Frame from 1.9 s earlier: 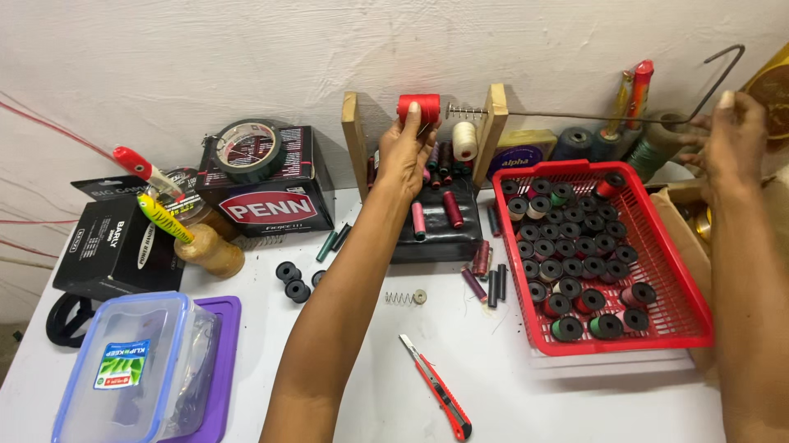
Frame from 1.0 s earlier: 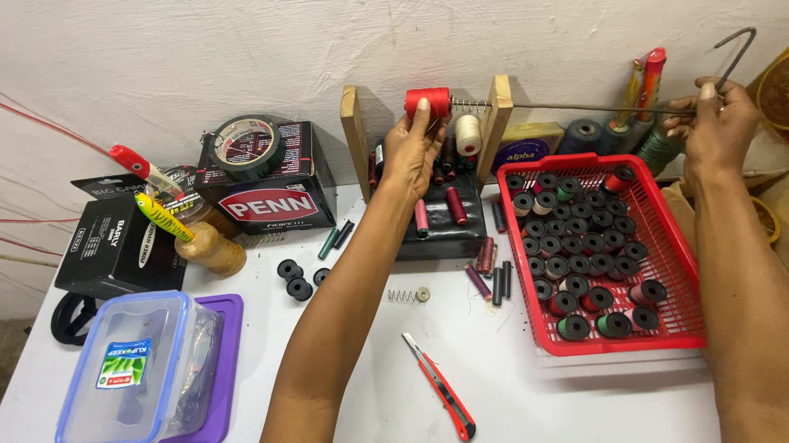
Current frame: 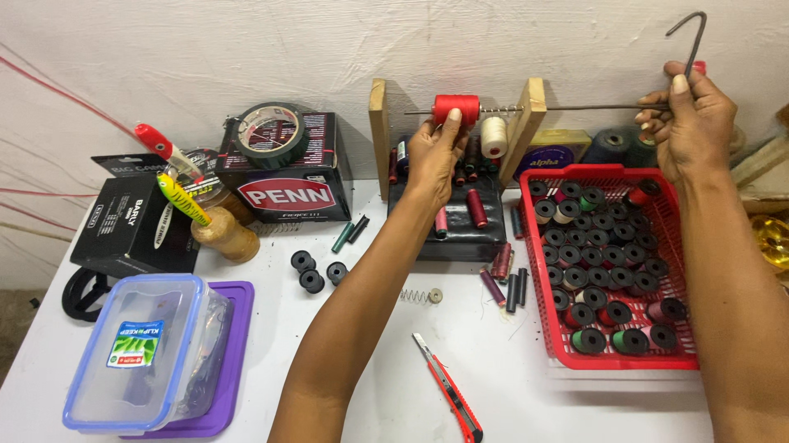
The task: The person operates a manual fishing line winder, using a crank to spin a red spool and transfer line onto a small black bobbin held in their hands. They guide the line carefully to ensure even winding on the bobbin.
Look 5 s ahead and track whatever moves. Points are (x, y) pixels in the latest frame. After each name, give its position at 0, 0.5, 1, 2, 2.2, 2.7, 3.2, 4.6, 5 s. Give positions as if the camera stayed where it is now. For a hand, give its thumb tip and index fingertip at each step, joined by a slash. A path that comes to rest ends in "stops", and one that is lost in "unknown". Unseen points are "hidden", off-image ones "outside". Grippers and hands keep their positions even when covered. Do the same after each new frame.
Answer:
metal crank rod: (570, 108) (550, 109) (552, 108) (575, 113) stops
metal coil spring: (414, 295) (414, 295) (414, 295) (414, 295) (414, 295) (414, 295) (416, 300) (414, 145) (423, 162)
small metal washer: (435, 295) (435, 295) (435, 295) (435, 295) (435, 295) (435, 295) (433, 302) (428, 137) (439, 148)
left hand: (456, 113)/(453, 111) (449, 111)/(445, 108) (452, 111)/(449, 109) (458, 107)/(458, 108) (458, 105)/(460, 105) (446, 145)/(429, 125) (441, 314)/(433, 296) (428, 135)/(425, 129) (454, 151)/(446, 130)
right hand: (675, 77)/(668, 70) (643, 83)/(639, 75) (640, 84)/(637, 74) (626, 92)/(652, 54) (482, 144)/(475, 90) (465, 115)/(464, 87) (466, 117)/(464, 86) (474, 123)/(465, 89) (461, 140)/(463, 139)

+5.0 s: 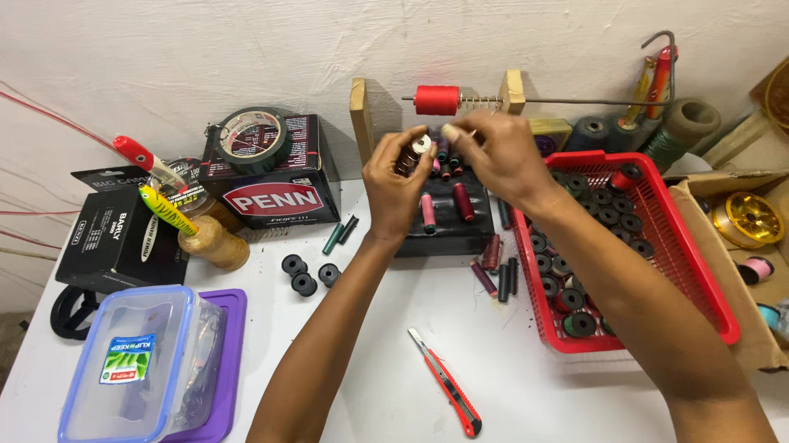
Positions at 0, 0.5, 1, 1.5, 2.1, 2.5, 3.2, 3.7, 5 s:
metal crank rod: (557, 101) (557, 101) (557, 101) (557, 101) (557, 101) (557, 101) (557, 101) (557, 101) (580, 98)
metal coil spring: (407, 159) (423, 171) (419, 187) (431, 195) (431, 195) (429, 205) (427, 178) (399, 170) (393, 122)
small metal washer: (422, 144) (435, 159) (429, 172) (439, 178) (443, 178) (441, 188) (449, 171) (423, 147) (414, 104)
left hand: (436, 146)/(427, 125) (450, 164)/(439, 123) (405, 179)/(408, 171) (438, 198)/(434, 199) (430, 192)/(424, 185) (416, 173)/(442, 193) (423, 175)/(438, 155) (427, 155)/(425, 140) (414, 103)/(410, 98)
right hand: (443, 134)/(445, 134) (438, 149)/(440, 157) (432, 162)/(435, 172) (446, 168)/(448, 177) (454, 167)/(452, 179) (452, 174)/(451, 185) (457, 161)/(454, 171) (428, 142)/(424, 154) (683, 64)/(697, 60)

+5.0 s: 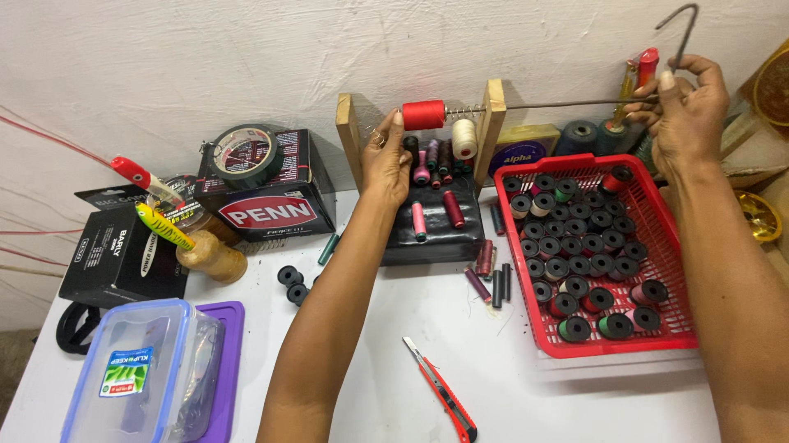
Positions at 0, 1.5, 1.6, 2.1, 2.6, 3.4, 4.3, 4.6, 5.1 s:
metal crank rod: (565, 105) (565, 106) (565, 105) (562, 105) (559, 107) (558, 109) (558, 107) (559, 106) (541, 105)
metal coil spring: (380, 135) (389, 136) (381, 131) (370, 134) (372, 135) (381, 120) (378, 118) stops
left hand: (399, 116)/(396, 111) (398, 130)/(396, 103) (397, 124)/(396, 102) (396, 112)/(394, 106) (396, 115)/(393, 106) (378, 126)/(374, 122) (386, 119)/(370, 117) stops
right hand: (661, 69)/(675, 64) (657, 83)/(662, 65) (652, 86)/(655, 70) (648, 86)/(648, 78) (643, 89)/(646, 78) (642, 92)/(645, 81) (641, 92)/(644, 77) (645, 87)/(646, 73) (633, 83)/(634, 69)

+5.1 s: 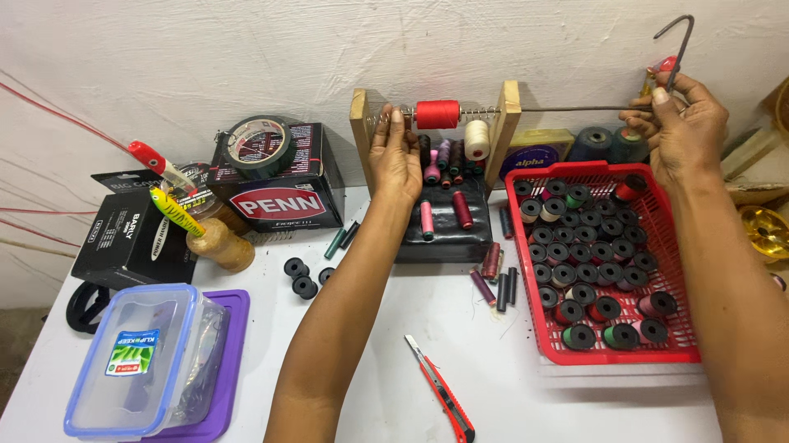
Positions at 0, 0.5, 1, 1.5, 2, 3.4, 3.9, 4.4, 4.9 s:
metal crank rod: (557, 110) (538, 110) (537, 110) (524, 110) (485, 112) hidden (478, 113) stops
small black bobbin: (325, 277) (325, 277) (325, 277) (325, 277) (325, 277) (326, 284) (390, 301) (427, 310) (429, 313)
left hand: (399, 115)/(387, 109) (399, 113)/(387, 107) (398, 115)/(388, 105) (398, 115)/(388, 106) (399, 114)/(389, 107) (328, 306)/(322, 274) (393, 319)/(377, 293) (422, 323)/(412, 300) (429, 325)/(424, 300)
right hand: (652, 91)/(655, 77) (621, 91)/(625, 78) (618, 90)/(620, 78) (595, 92)/(603, 80) (567, 117)/(558, 105) (504, 439)/(498, 432) (485, 422)/(482, 407) (435, 309)/(427, 294) (444, 309)/(435, 297)

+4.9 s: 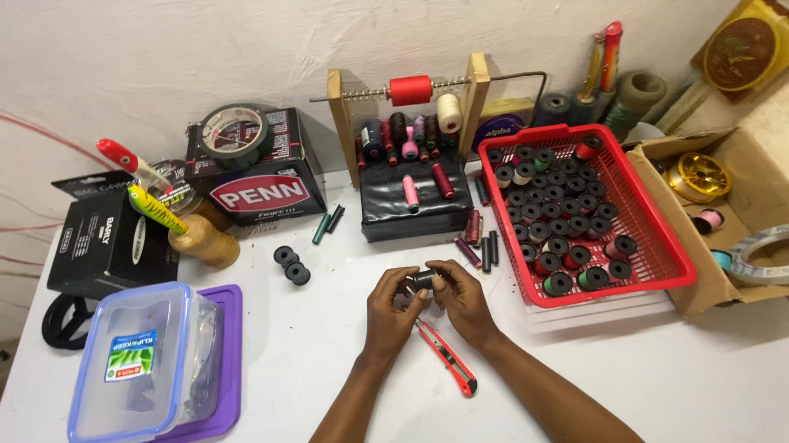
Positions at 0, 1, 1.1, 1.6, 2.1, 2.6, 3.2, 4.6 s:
small black bobbin: (422, 281) (428, 283) (428, 282) (420, 276) (425, 276) (423, 273) (427, 275) (432, 294)
left hand: (425, 290)/(417, 268) (425, 292)/(418, 268) (425, 292)/(417, 268) (418, 284)/(408, 259) (421, 285)/(413, 261) (418, 282)/(408, 259) (422, 282)/(413, 260) (431, 298)/(424, 282)
right hand: (437, 273)/(426, 264) (438, 292)/(435, 269) (438, 291)/(435, 268) (446, 168)/(447, 163) (422, 110)/(424, 113) (412, 203)/(414, 209) (425, 298)/(422, 298) (427, 305)/(433, 314)

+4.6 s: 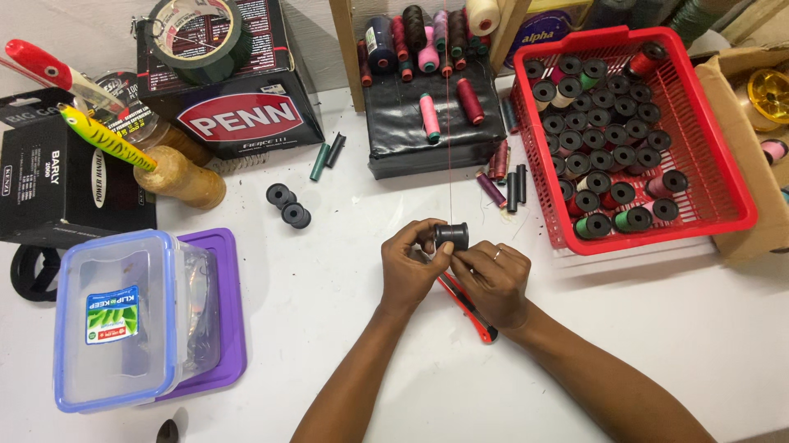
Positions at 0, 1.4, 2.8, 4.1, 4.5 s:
left hand: (452, 243)/(444, 224) (450, 242)/(446, 235) (455, 250)/(409, 249) (446, 252)/(428, 252) (443, 251)/(426, 243)
right hand: (449, 251)/(455, 261) (495, 200)/(442, 192) (467, 188)/(431, 227) (478, 194)/(425, 241) (458, 198)/(422, 223)

